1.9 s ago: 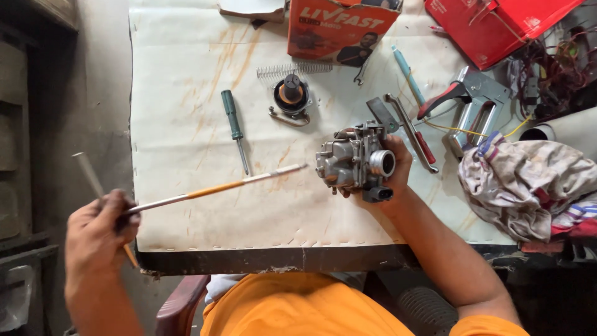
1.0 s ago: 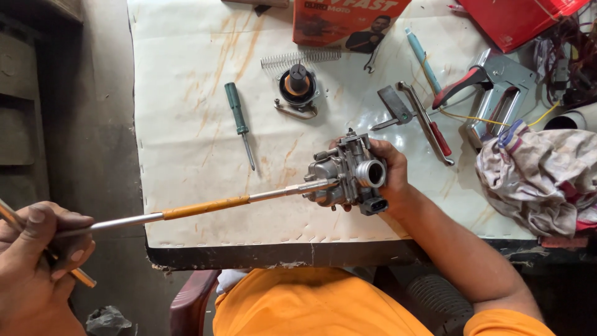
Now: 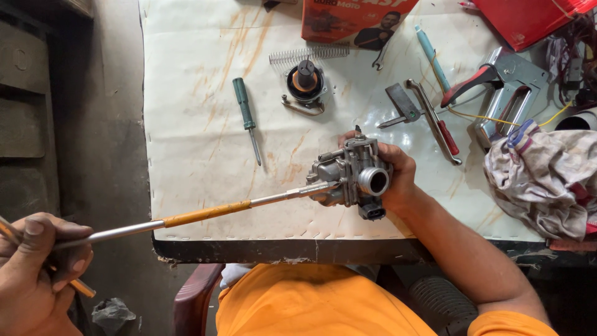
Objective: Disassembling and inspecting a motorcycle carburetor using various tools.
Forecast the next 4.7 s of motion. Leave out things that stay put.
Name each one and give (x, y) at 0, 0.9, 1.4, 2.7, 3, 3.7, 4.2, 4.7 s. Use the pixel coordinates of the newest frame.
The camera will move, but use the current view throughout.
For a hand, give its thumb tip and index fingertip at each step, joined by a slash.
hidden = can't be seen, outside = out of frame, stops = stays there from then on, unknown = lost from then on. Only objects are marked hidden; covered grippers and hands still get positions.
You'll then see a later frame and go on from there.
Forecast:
T-handle screwdriver with orange sleeve: (208, 214) (210, 217) (209, 203) (198, 175) (223, 142) (207, 162) (197, 161) (205, 151)
metal motorcycle carburetor: (352, 174) (355, 176) (353, 173) (349, 177) (357, 155) (356, 153) (347, 156) (343, 156)
left hand: (40, 219)/(85, 229) (18, 208)/(85, 232) outside/(9, 159) (19, 190)/(9, 130) (166, 140)/(121, 90) (211, 178)/(204, 144) (221, 161)/(203, 145) (227, 163)/(192, 123)
right hand: (382, 139)/(345, 140) (394, 169)/(360, 139) (395, 161)/(357, 136) (385, 161)/(355, 146) (397, 134)/(358, 126) (391, 124)/(344, 122) (381, 127)/(344, 125) (375, 126)/(341, 123)

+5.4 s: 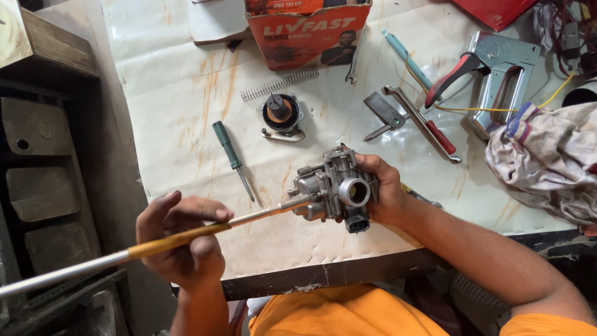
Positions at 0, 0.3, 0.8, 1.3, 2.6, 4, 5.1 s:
T-handle screwdriver with orange sleeve: (180, 239) (178, 228) (181, 249) (176, 230) (193, 255) (193, 235) (167, 192)
metal motorcycle carburetor: (333, 189) (334, 186) (337, 187) (337, 187) (336, 186) (337, 181) (344, 184)
left hand: (203, 245)/(171, 200) (202, 226)/(172, 187) (219, 252)/(205, 214) (225, 219)/(210, 204) (237, 257)/(223, 232) (231, 226)/(216, 200) (188, 169)/(210, 185)
right hand: (360, 154)/(327, 164) (364, 151)/(328, 161) (363, 155)/(326, 166) (363, 154)/(326, 167) (366, 152)/(325, 159) (365, 146)/(331, 160) (374, 150)/(332, 155)

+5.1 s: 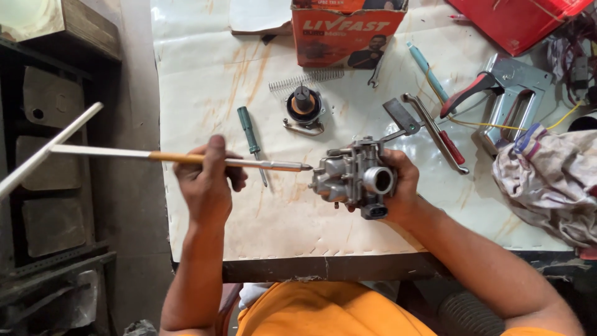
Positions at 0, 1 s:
T-handle screwdriver with orange sleeve: (188, 159) (280, 142)
metal motorcycle carburetor: (354, 177) (370, 171)
left hand: (212, 139)/(229, 159) (301, 151)/(299, 182)
right hand: (387, 148)/(345, 149) (406, 144)/(345, 146)

